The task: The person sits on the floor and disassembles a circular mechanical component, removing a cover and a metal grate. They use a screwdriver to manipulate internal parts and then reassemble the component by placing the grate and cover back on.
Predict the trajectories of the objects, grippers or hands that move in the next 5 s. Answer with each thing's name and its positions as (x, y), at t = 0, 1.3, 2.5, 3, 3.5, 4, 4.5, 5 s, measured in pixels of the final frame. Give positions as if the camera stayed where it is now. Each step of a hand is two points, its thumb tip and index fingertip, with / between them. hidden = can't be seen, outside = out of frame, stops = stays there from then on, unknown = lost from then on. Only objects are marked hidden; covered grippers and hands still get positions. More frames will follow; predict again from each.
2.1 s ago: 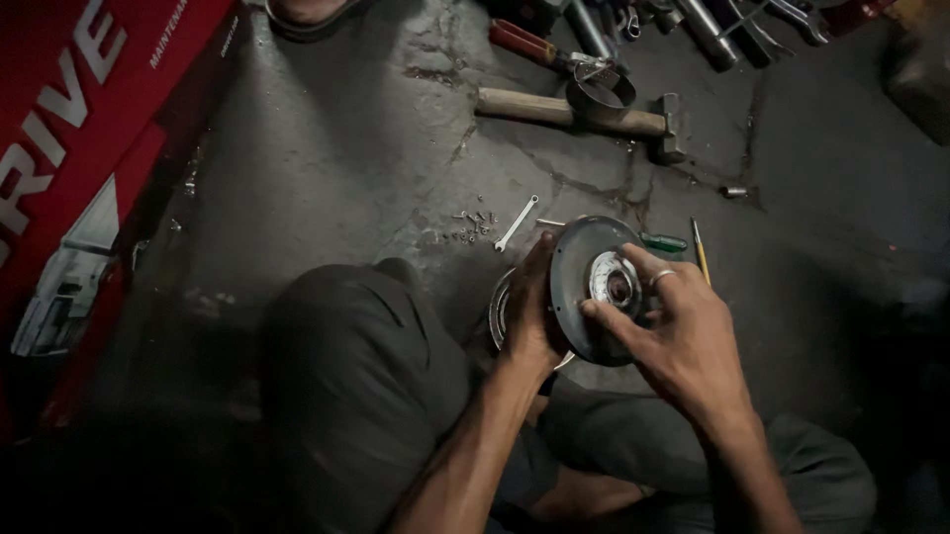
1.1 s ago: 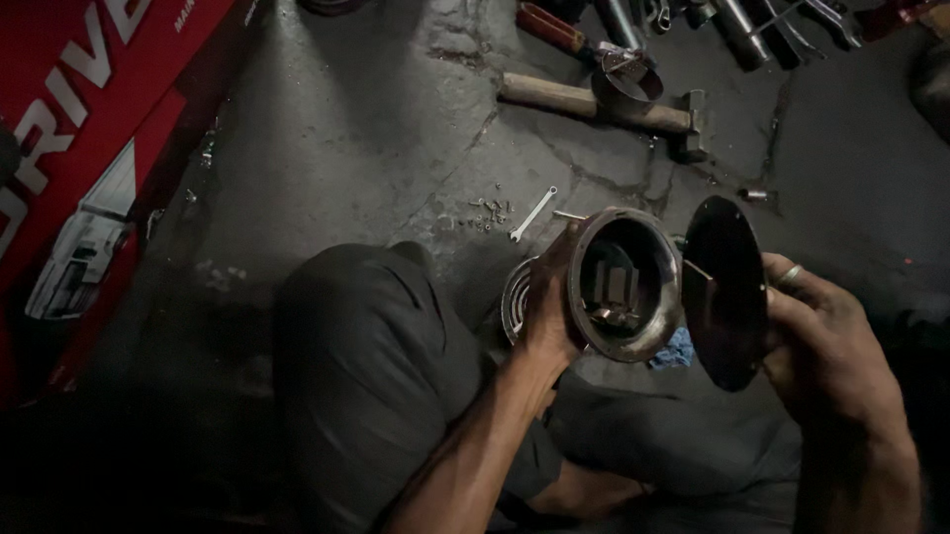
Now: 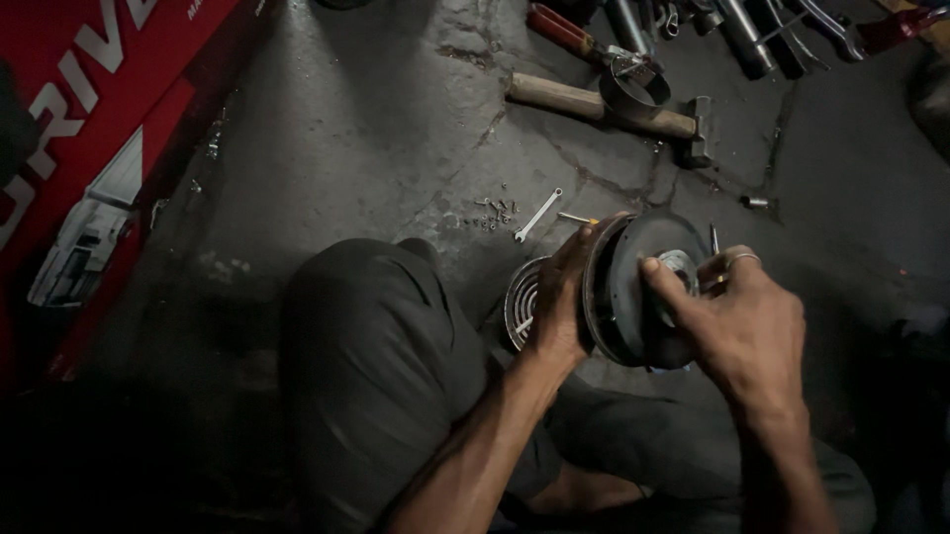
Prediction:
round grey metal cover plate with shiny hub: (656, 288) (637, 290) (636, 293) (640, 294) (652, 294) stops
left hand: (587, 232)/(619, 221) (586, 234)/(625, 225) (585, 236)/(622, 235) (588, 239)/(626, 239) stops
right hand: (655, 267)/(705, 283) (620, 279)/(678, 283) (685, 267)/(681, 226) (693, 270)/(686, 232) (643, 368)/(728, 226) (637, 346)/(740, 232) (639, 352)/(726, 235) (642, 349)/(719, 241)

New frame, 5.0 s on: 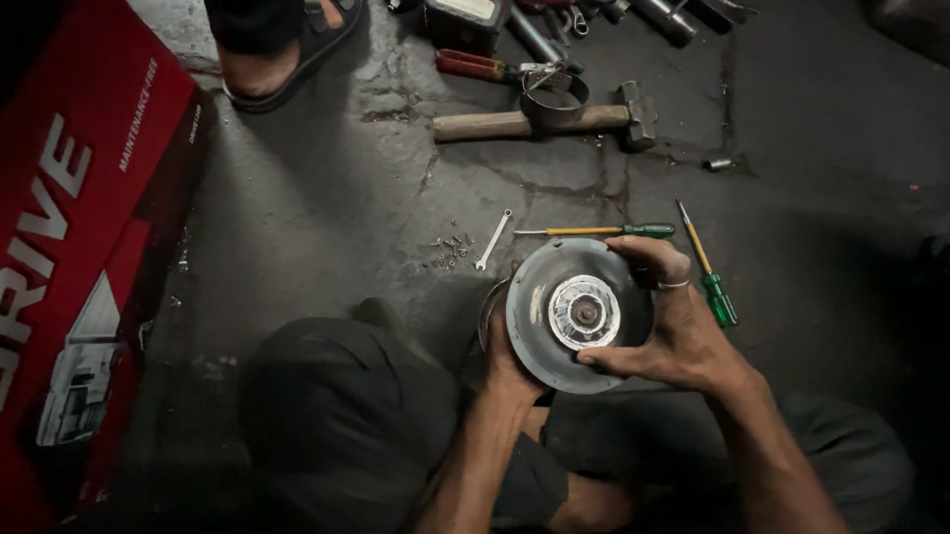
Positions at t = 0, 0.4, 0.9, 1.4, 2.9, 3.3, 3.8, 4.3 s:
round grey metal cover plate with shiny hub: (579, 314) (593, 314) (577, 311) (562, 308) (541, 290) stops
small green-handled screwdriver: hidden hidden hidden hidden (701, 287) (646, 336) (656, 357) (638, 334)
left hand: (509, 267)/(560, 258) (505, 268)/(570, 244) (502, 271)/(552, 256) (479, 269)/(533, 256) (450, 260)/(500, 240) (453, 262)/(505, 239) stops
right hand: (586, 363)/(622, 242) (598, 362)/(637, 247) (649, 271)/(681, 198) (621, 253)/(640, 245) (699, 302)/(756, 250) (637, 349)/(681, 298) (611, 362)/(632, 344) (615, 347)/(649, 310)

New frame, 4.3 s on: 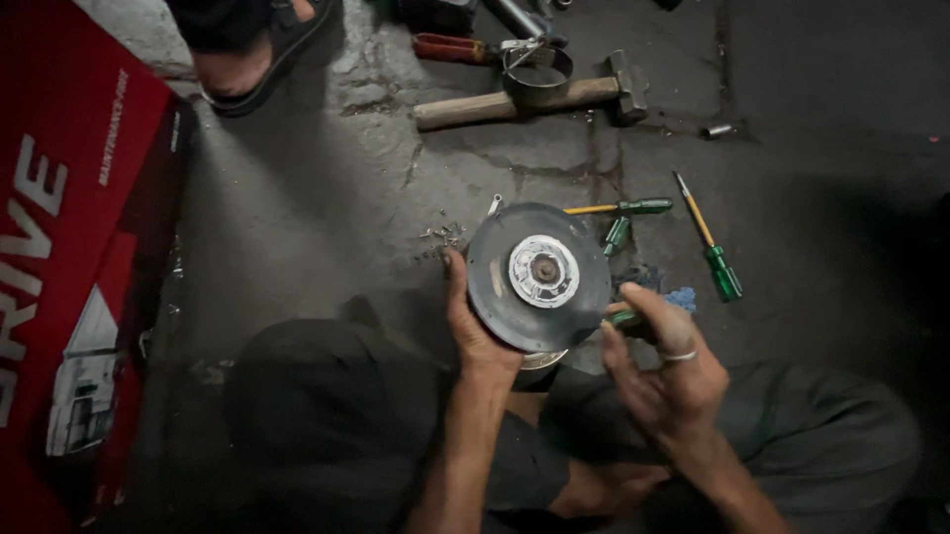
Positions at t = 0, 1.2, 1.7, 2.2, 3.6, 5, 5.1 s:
round grey metal cover plate with shiny hub: (539, 276) (543, 281) (529, 284) (526, 279) (567, 264) (579, 457) (579, 457)
round metal housing with inner coil: hidden hidden (526, 293) (525, 295) (535, 298) (547, 284) (544, 285)
small green-handled screwdriver: (623, 316) (654, 294) hidden hidden hidden hidden (665, 367)
left hand: (444, 256)/(499, 231) (440, 258)/(513, 233) (434, 254)/(504, 228) (427, 255)/(506, 222) (447, 254)/(522, 229) (449, 252)/(504, 228) (446, 252)/(511, 229)
right hand: (603, 330)/(631, 291) (630, 277)/(638, 250) (531, 327)/(539, 227) (539, 318)/(531, 221) (582, 304)/(561, 211) (624, 392)/(622, 369) (631, 361)/(627, 335)

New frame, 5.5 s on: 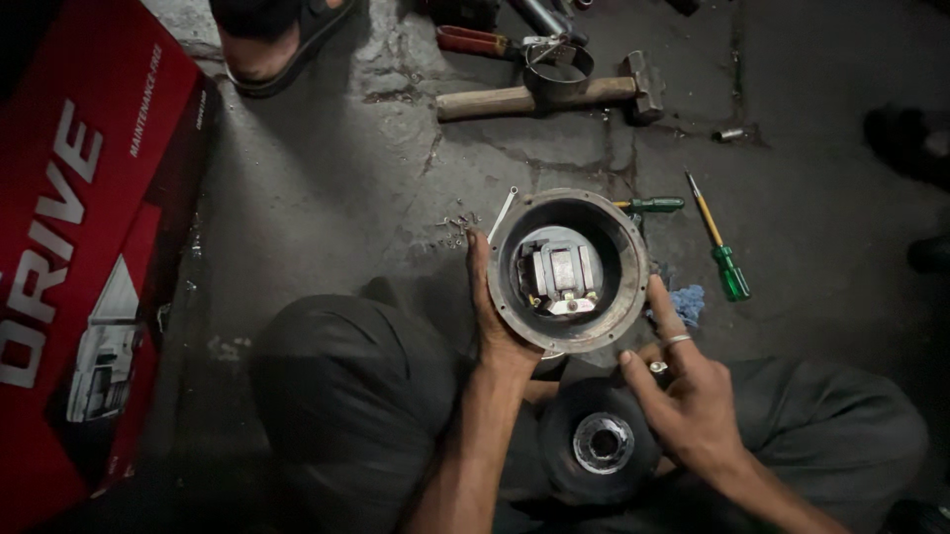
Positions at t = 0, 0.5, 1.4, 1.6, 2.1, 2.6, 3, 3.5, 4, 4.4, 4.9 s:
small green-handled screwdriver: (658, 365) (702, 314) (639, 318) (636, 321) (639, 322) (638, 326) (659, 348) (680, 370) (666, 374) stops
left hand: (469, 237)/(531, 216) (462, 238)/(535, 220) (491, 251)/(534, 230) (491, 250)/(534, 232) (491, 245)/(536, 233) (493, 248)/(532, 225) stops
right hand: (628, 359)/(664, 279) (672, 329)/(683, 264) (658, 326)/(679, 304) (654, 328)/(675, 306) (643, 334)/(671, 308) (637, 334)/(664, 305) (656, 359)/(650, 332) (651, 355)/(680, 294) (639, 365)/(663, 297) stops

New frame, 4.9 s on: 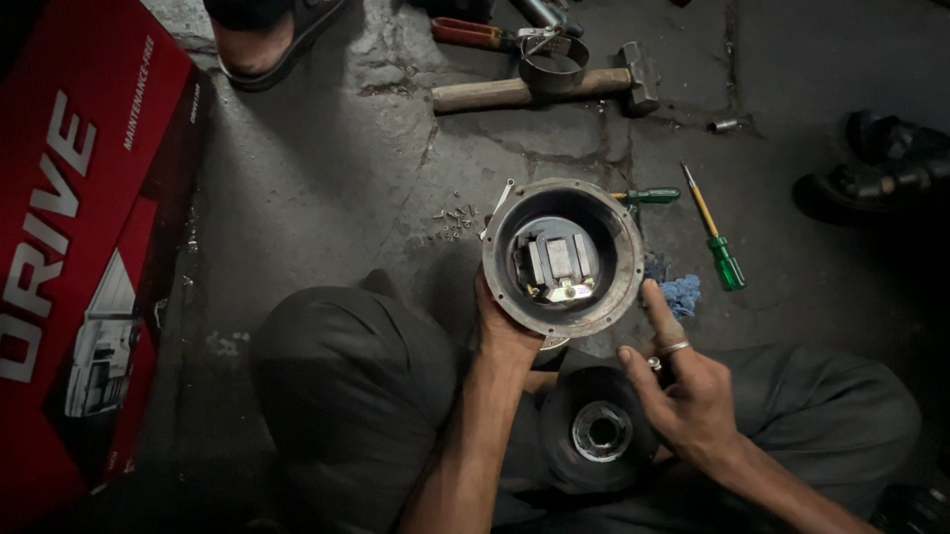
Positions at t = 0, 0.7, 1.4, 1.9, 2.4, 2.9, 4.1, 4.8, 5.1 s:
round grey metal cover plate with shiny hub: (598, 429) (595, 428) (616, 326) (508, 278) (510, 279) (526, 277) (536, 272) stops
round metal housing with inner coil: (563, 258) (560, 257) (538, 262) (512, 281) stops
left hand: (489, 244)/(529, 225) (486, 244)/(525, 224) (503, 241)/(526, 216) (473, 230)/(513, 208) (478, 230)/(521, 212) (474, 235)/(525, 212) (479, 229)/(537, 208) (479, 230)/(536, 208) (515, 236)/(543, 202)
right hand: (626, 357)/(655, 286) (599, 472)/(591, 394) (644, 375)/(646, 265) (550, 299)/(567, 209) (539, 304)/(568, 224) (550, 305)/(575, 225) (554, 302)/(587, 227) (554, 303)/(586, 224) (556, 301)/(595, 225)

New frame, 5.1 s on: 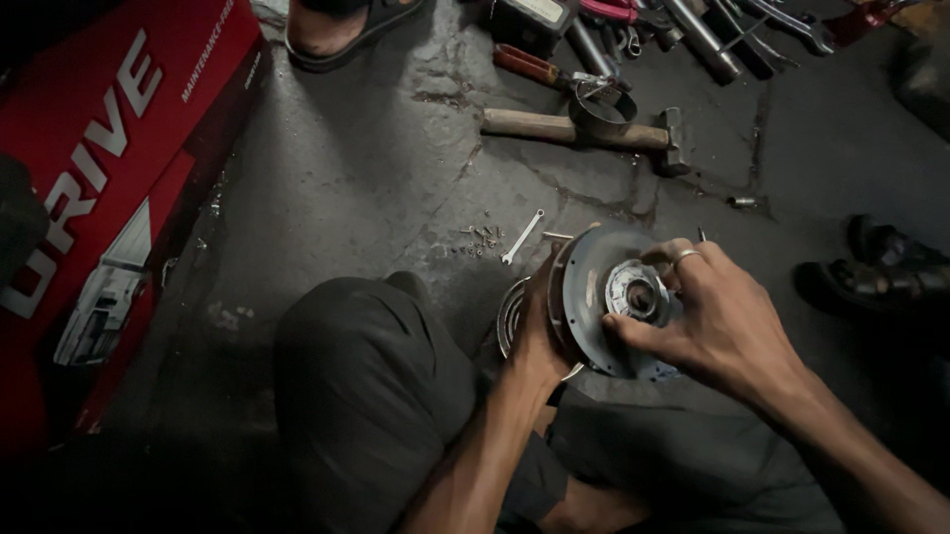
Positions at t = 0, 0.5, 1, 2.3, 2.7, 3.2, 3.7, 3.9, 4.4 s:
left hand: (588, 260)/(608, 234) (572, 234)/(611, 244) (566, 246)/(605, 236) (556, 241)/(604, 230) (555, 243)/(600, 231) (555, 241)/(604, 228) (555, 245)/(602, 231) (553, 244)/(600, 231) (544, 240)/(596, 231)
right hand: (611, 331)/(655, 265) (615, 312)/(656, 249) (610, 319)/(651, 262) (615, 321)/(651, 264) (611, 324)/(649, 263) (606, 324)/(643, 262) (602, 326)/(638, 255) (641, 308)/(650, 262) (735, 321)/(748, 304)

